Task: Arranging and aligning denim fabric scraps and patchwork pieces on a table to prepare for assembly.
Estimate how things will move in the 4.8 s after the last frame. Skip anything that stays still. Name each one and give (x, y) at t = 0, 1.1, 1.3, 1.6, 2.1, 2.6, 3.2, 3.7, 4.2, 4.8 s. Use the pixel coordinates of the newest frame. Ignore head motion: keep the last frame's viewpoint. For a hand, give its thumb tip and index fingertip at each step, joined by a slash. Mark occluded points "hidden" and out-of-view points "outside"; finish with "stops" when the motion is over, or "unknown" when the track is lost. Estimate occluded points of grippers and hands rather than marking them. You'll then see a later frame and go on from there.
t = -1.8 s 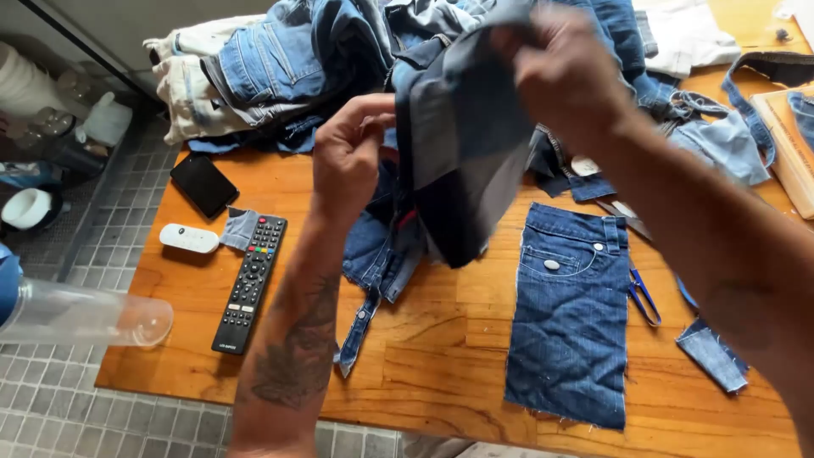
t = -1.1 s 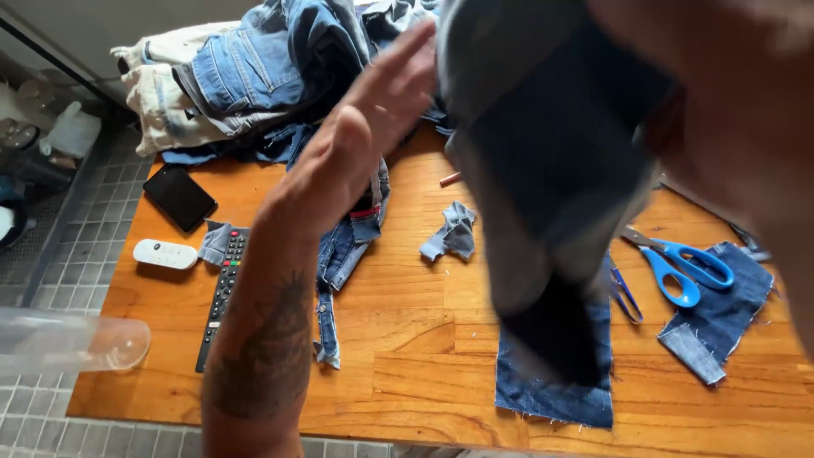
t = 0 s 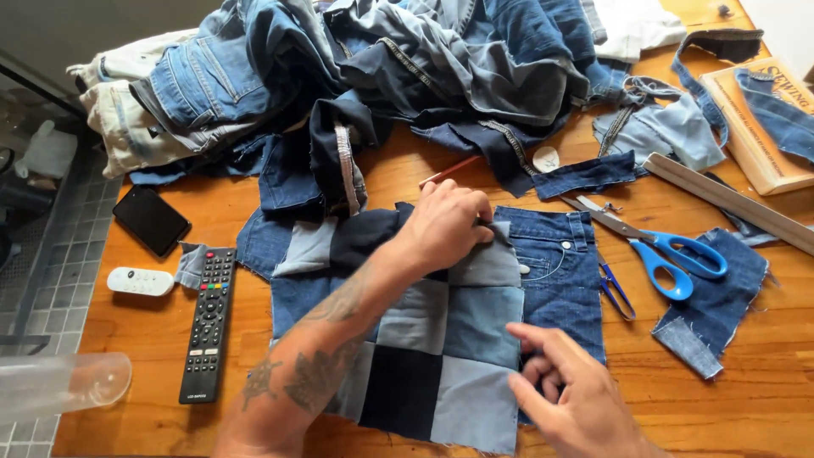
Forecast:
checkered denim patchwork panel: (401, 324) (381, 326) (361, 334) (374, 327) (374, 327) (374, 327) (374, 327) (374, 327) (374, 327) (362, 326)
denim piece with jeans pocket: (560, 295) (545, 325) (538, 333) (542, 326) (545, 346) (502, 384) (390, 335) (424, 320) (430, 338) (431, 321)
left hand: (490, 236)/(485, 221) (494, 356)/(471, 271) (478, 358)/(451, 270) (563, 409)/(564, 404) (565, 445)/(558, 453) outside (447, 427)/(429, 409) (453, 362)/(442, 357) (450, 246)/(446, 223) (454, 233)/(451, 224)
right hand: (512, 382)/(506, 333) (538, 267)/(539, 217) (540, 273)/(569, 214) (569, 256)/(558, 210) (629, 241)/(572, 239) (564, 235)/(548, 240) (465, 235)/(447, 223) (462, 230)/(446, 219) (470, 210)/(468, 207) (476, 226)/(478, 208)

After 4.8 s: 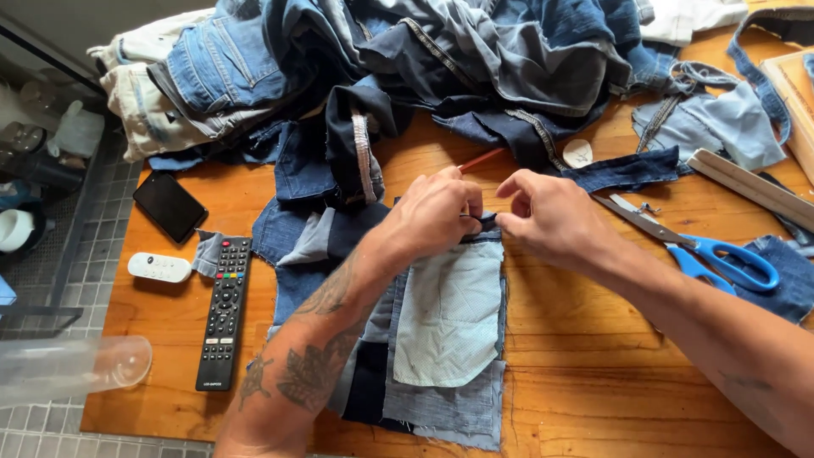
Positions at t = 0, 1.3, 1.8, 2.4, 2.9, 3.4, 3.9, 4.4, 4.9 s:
checkered denim patchwork panel: (375, 324) (428, 396) (399, 386) (401, 378) (388, 368) (406, 361) (443, 393) (441, 393) (430, 386)
denim piece with jeans pocket: (448, 331) (494, 323) (483, 325) (488, 321) (488, 318) (481, 308) (493, 322) (484, 313) (491, 328)
left hand: (474, 229)/(471, 219) (409, 249)/(406, 250) (397, 254)/(398, 251) (401, 238)/(392, 235) (405, 234)/(397, 220) (404, 228)/(395, 212) (453, 295)/(457, 283) (414, 310)/(416, 299) (427, 277)/(413, 251)
right hand: (498, 223)/(500, 203) (587, 324)/(603, 316) (580, 360)/(589, 339) (588, 348)/(596, 342) (591, 364)/(597, 360) (597, 346)/(600, 351) (589, 346)/(600, 362) (598, 340)/(608, 358) (602, 338)/(614, 354)

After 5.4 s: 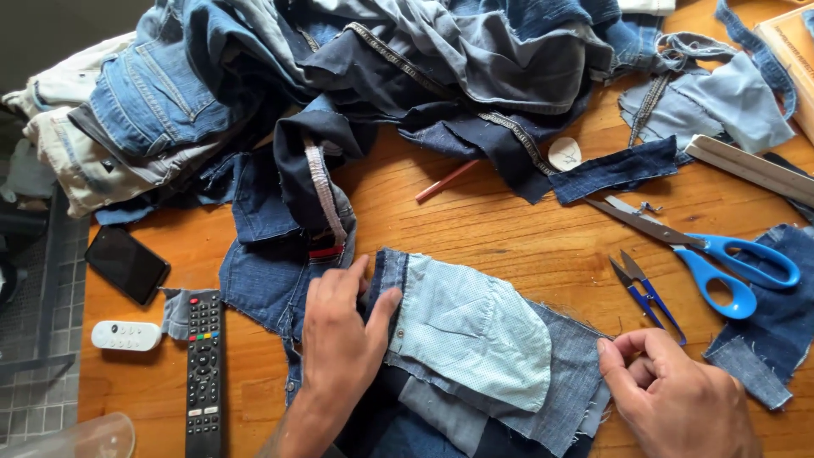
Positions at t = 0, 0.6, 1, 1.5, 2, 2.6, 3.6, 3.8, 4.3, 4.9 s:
checkered denim patchwork panel: (426, 417) (428, 421) (424, 431) (418, 414) (424, 419) (433, 414) (431, 411) (433, 415) (456, 418) (419, 408)
denim piece with jeans pocket: (490, 346) (485, 343) (485, 355) (486, 339) (479, 334) (490, 338) (486, 340) (488, 340) (489, 338) (476, 335)
left hand: (392, 292)/(363, 257) (370, 272)/(368, 271) (359, 289)/(359, 287) (366, 272)/(362, 263) (357, 272)/(350, 267) (472, 280)/(486, 270) (474, 280)/(498, 267) (477, 309)/(475, 303) (466, 322)/(470, 319) (457, 327)/(468, 319)
right hand: (605, 347)/(622, 352) (607, 335)/(616, 341) (612, 338)/(624, 339) (609, 340)/(618, 348) (611, 347)/(617, 352) (609, 346)/(615, 345) (603, 353)/(615, 341) (603, 355)/(615, 344) (617, 351)/(619, 356) (484, 321)/(473, 276)

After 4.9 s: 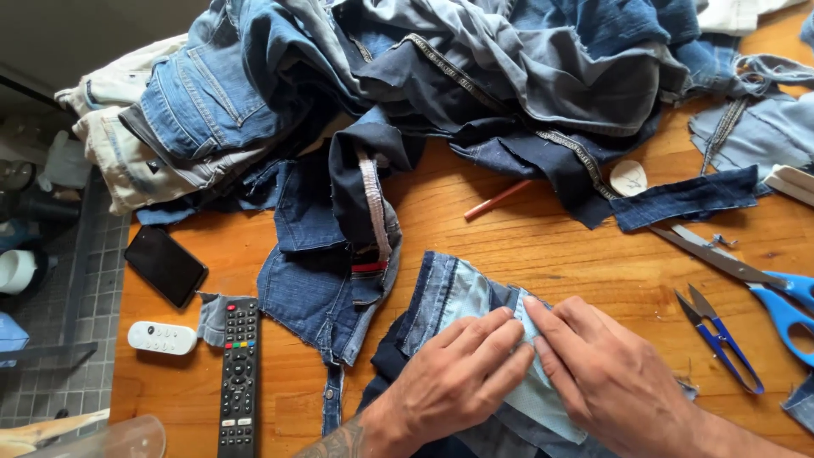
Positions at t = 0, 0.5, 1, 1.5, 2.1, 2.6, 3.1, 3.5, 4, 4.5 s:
denim piece with jeans pocket: (532, 363) (512, 361) (507, 362) (508, 353) (506, 350) (509, 347) (511, 345) (508, 350) (519, 353) (517, 357)
left hand: (517, 355)/(527, 346) (474, 294)/(481, 295) (452, 308)/(461, 300) (450, 279)/(437, 251) (427, 270)/(432, 271) (442, 261)/(428, 243) (431, 297)/(407, 291) (426, 329)/(391, 329) (431, 348)/(397, 346) (402, 326)/(400, 318)
right hand: (536, 346)/(524, 298) (525, 348)/(517, 295) (524, 349)/(514, 296) (553, 355)/(503, 314) (542, 351)/(519, 303) (542, 349)/(519, 303) (551, 349)/(516, 315) (517, 371)/(511, 321) (548, 375)/(566, 308) (587, 380)/(561, 336)

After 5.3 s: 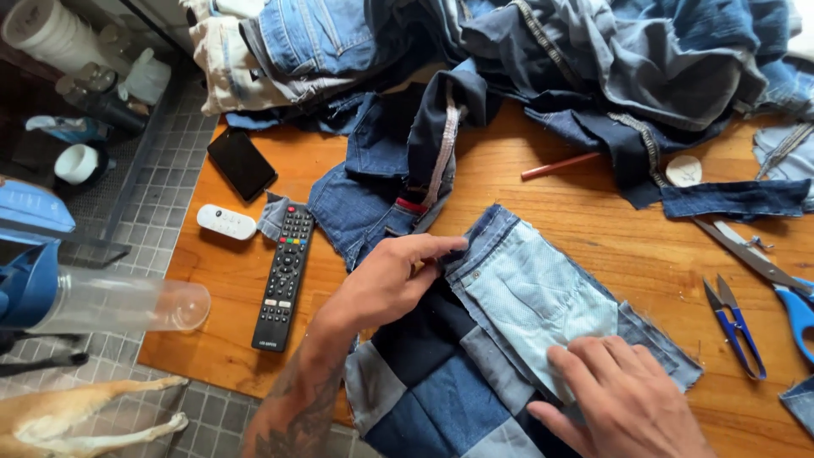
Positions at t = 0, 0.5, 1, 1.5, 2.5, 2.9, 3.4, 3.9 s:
checkered denim patchwork panel: (477, 382) (477, 382) (477, 382) (511, 376) (515, 366) (519, 361) (520, 356) (527, 346)
denim piece with jeans pocket: (553, 312) (602, 277) (603, 255) (615, 267) stops
left hand: (432, 269)/(469, 244) (529, 174)/(525, 172) (523, 178)/(514, 165) (484, 258)/(479, 251) (481, 241)/(488, 234) (479, 235)/(483, 227) (490, 238)/(504, 205) (499, 216)/(505, 208)
right hand: (532, 404)/(555, 355) (688, 304)/(676, 284) (700, 271)/(719, 234) (664, 393)/(678, 401) (683, 388)/(678, 382) (690, 392)/(691, 380) (683, 387)/(697, 358) (700, 364)/(703, 359)

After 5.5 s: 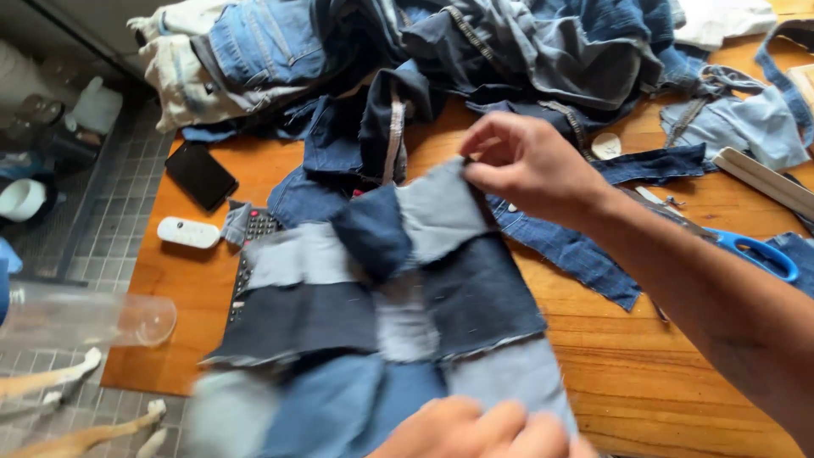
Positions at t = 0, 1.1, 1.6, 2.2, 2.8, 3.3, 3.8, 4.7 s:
checkered denim patchwork panel: (394, 331) (432, 334) stops
denim piece with jeans pocket: (572, 252) (614, 253) (622, 257) (630, 261) (545, 293) (578, 269) (576, 308) (602, 315)
left hand: (548, 431)/(553, 455) (632, 351)/(574, 224) (551, 267)/(541, 181) (518, 188)/(564, 176) (636, 204)/(663, 187) (642, 172)/(689, 129) (605, 222)/(653, 185) (534, 232)/(519, 203)
right hand: (465, 175)/(461, 161) (700, 311)/(641, 225) unknown

